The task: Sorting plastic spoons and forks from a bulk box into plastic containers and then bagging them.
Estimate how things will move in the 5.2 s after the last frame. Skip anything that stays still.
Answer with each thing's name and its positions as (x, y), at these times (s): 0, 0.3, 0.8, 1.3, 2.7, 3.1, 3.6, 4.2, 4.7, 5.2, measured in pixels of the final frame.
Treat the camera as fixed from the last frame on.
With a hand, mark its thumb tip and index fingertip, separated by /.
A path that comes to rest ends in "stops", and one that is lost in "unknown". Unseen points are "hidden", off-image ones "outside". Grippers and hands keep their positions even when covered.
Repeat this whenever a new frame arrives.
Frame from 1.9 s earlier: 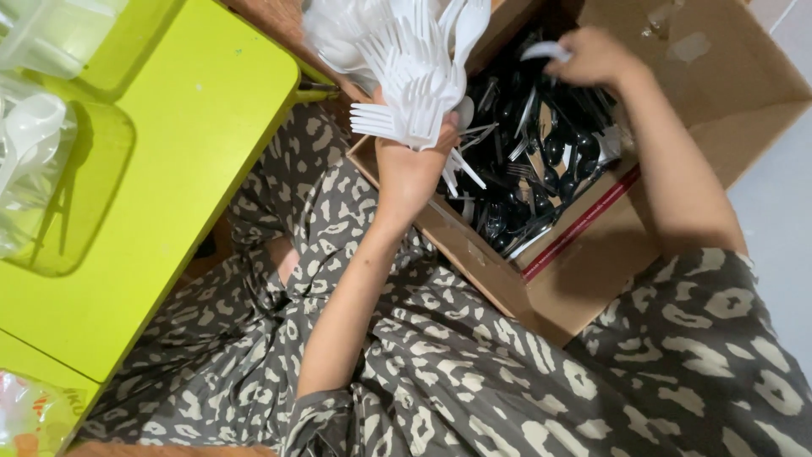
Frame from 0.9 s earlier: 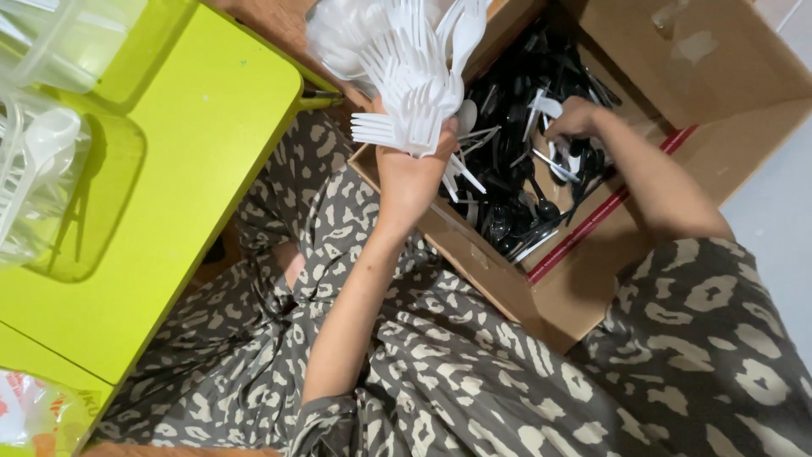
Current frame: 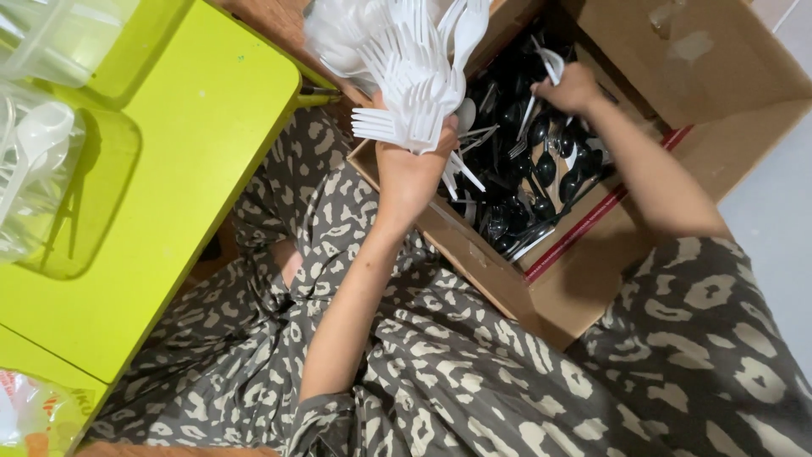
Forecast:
large bunch of white plastic forks: (414, 89) (415, 91) (411, 92) (413, 95) (432, 105) (420, 100) (427, 89) (414, 91) (411, 94) (411, 97)
few white plastic forks: (549, 66) (546, 86) (594, 78) (585, 80) (534, 67) (486, 63) (474, 64) hidden hidden hidden
left hand: (449, 126)/(412, 85) (448, 126)/(408, 80) (447, 127)/(406, 82) (459, 138)/(425, 99) (465, 147)/(430, 99) (458, 138)/(427, 94) (462, 139)/(448, 93) (451, 140)/(436, 105) (445, 141)/(418, 99) (458, 150)/(413, 95)
right hand: (538, 89)/(547, 96) (529, 116)/(542, 114) (589, 101)/(589, 101) (602, 100)/(577, 90) (524, 102)/(512, 73) (473, 54)/(456, 60) (480, 104)/(452, 67) (529, 116)/(553, 71) (576, 83)/(565, 81) (542, 95)/(545, 92)

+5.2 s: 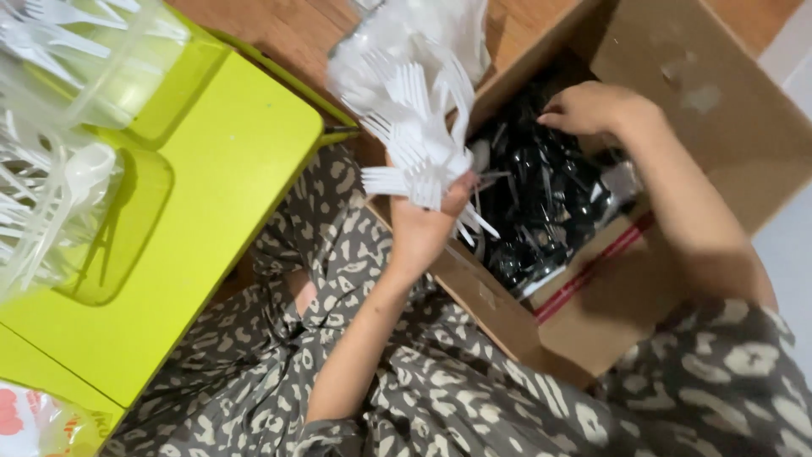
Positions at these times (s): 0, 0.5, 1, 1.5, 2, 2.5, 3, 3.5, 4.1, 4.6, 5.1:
large bunch of white plastic forks: (421, 142) (381, 138) outside outside hidden hidden hidden hidden hidden hidden hidden
small bunch of white plastic forks: hidden hidden hidden hidden hidden hidden hidden (516, 243) (503, 268) (479, 224) (518, 141)
cardboard box of cutlery: (577, 197) (577, 197) (577, 197) (577, 197) (574, 181) (576, 180) (562, 194) (561, 199) (550, 206) (555, 211) (560, 207)
left hand: (467, 186)/(423, 135) (430, 165)/(424, 127) outside (243, 28)/outside (439, 164)/(438, 108) (437, 157)/(429, 102) (440, 162)/(436, 114) (440, 163)/(437, 117) (438, 164)/(435, 121) (443, 168)/(439, 125) (484, 179)/(467, 130)
right hand: (551, 121)/(555, 118) (595, 90)/(594, 87) (584, 118)/(583, 111) (577, 118)/(577, 109) (501, 231)/(490, 229) (564, 155)/(557, 126) (527, 260)/(499, 261) (510, 175)/(487, 174) (505, 266)/(498, 263) (499, 225)/(496, 222) (530, 182)/(512, 174)

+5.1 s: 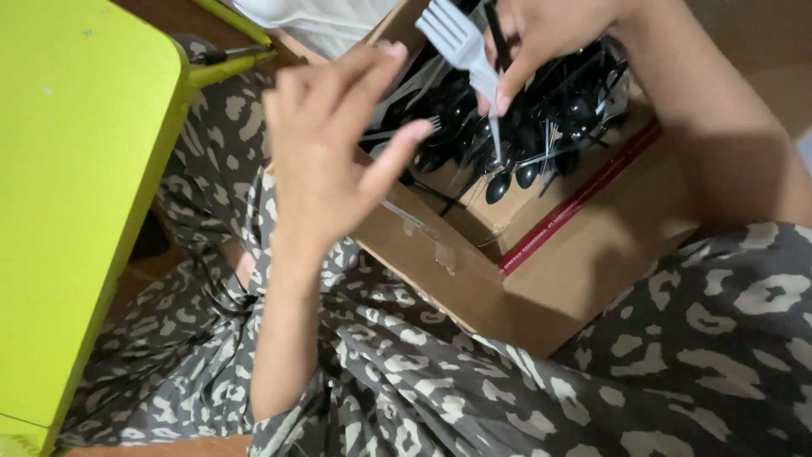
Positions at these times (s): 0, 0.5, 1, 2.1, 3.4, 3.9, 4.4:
small bunch of white plastic forks: (464, 53) hidden hidden hidden (424, 83) (378, 70) (358, 55)
left hand: (433, 122)/(399, 41) (438, 127)/(405, 57) (425, 109)/(422, 93) (437, 130)/(370, 24) (406, 130)/(382, 26) (348, 105)/(345, 57) (345, 101)/(344, 55)
right hand: (505, 113)/(480, 104) (471, 132)/(468, 116) (446, 141)/(458, 120) (438, 87)/(438, 99) (440, 110)/(415, 99) (428, 181)/(419, 176) (528, 111)/(504, 127)

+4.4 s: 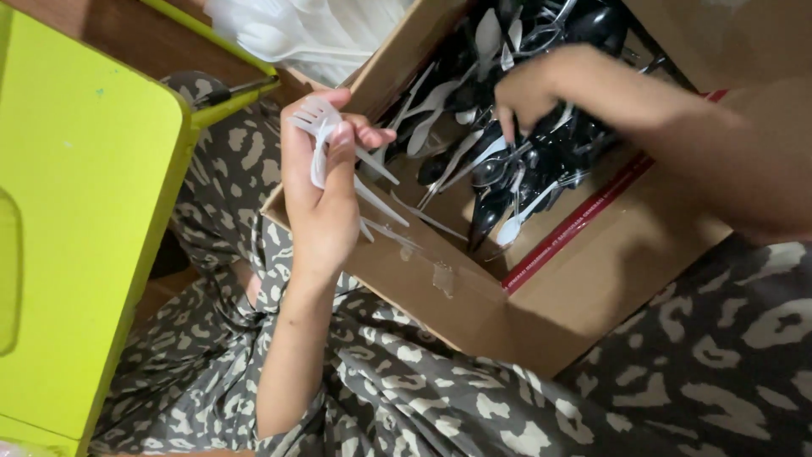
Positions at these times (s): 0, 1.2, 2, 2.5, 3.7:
left hand: (344, 134)/(341, 92) (354, 129)/(346, 96) (364, 126)/(359, 98) (364, 130)/(361, 101) (356, 132)/(336, 102)
right hand: (531, 124)/(508, 139) (491, 106)/(492, 94) (495, 159)/(499, 156) (551, 91)/(552, 103) (466, 189)/(486, 163)

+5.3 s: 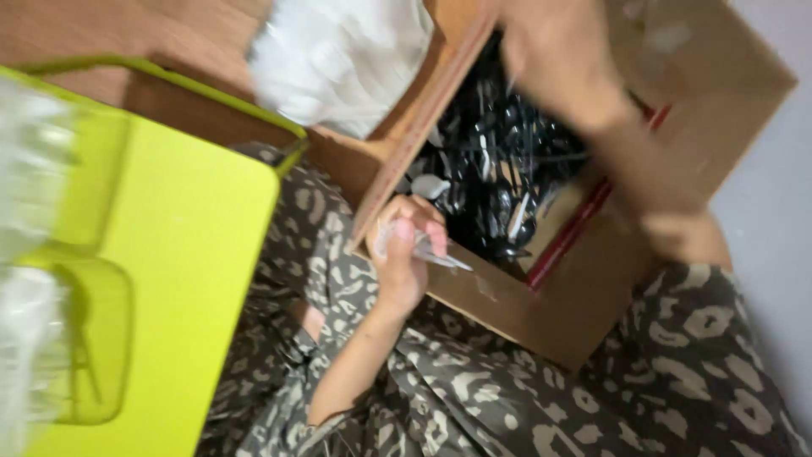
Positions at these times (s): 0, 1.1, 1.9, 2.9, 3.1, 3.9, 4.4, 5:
cardboard box of cutlery: (558, 184) (331, 297) stops
left hand: (396, 224)/(425, 236) (124, 350)/(62, 360) outside outside outside outside outside outside
right hand: (475, 53)/(476, 38) outside outside outside outside outside outside outside

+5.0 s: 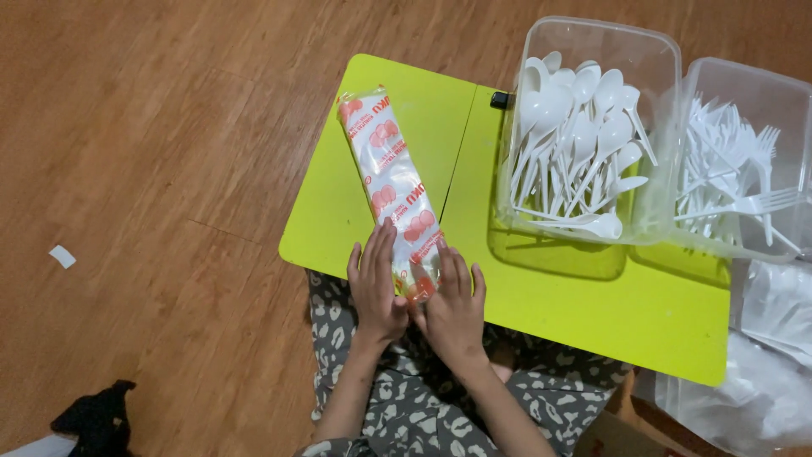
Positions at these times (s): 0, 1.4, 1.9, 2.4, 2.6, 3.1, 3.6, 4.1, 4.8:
red-printed pack of plastic bags: (393, 190) (413, 172) stops
small clear plastic bag: hidden (567, 217) (565, 229) (533, 224) (534, 244) (513, 250) (519, 241) (541, 240) (562, 230)
small clear plastic bag: hidden hidden (455, 217) (481, 221) stops
white plastic spoon: hidden hidden hidden hidden hidden hidden (611, 171) (693, 167) (763, 174)
left hand: (406, 307)/(395, 229) (543, 202)/(537, 179) (424, 178)/(417, 141) (540, 172)/(555, 154) (549, 188)/(553, 177) (537, 218)/(551, 209) (532, 199)/(558, 190) (554, 197)/(566, 187) (571, 186)/(603, 182)
right hand: (407, 295)/(416, 265) (605, 180)/(607, 166) (597, 187)/(591, 154) (558, 185)/(558, 151) (556, 193)/(570, 152) (563, 191)/(563, 162) (632, 171)/(623, 158) (775, 148)/(770, 130) outside

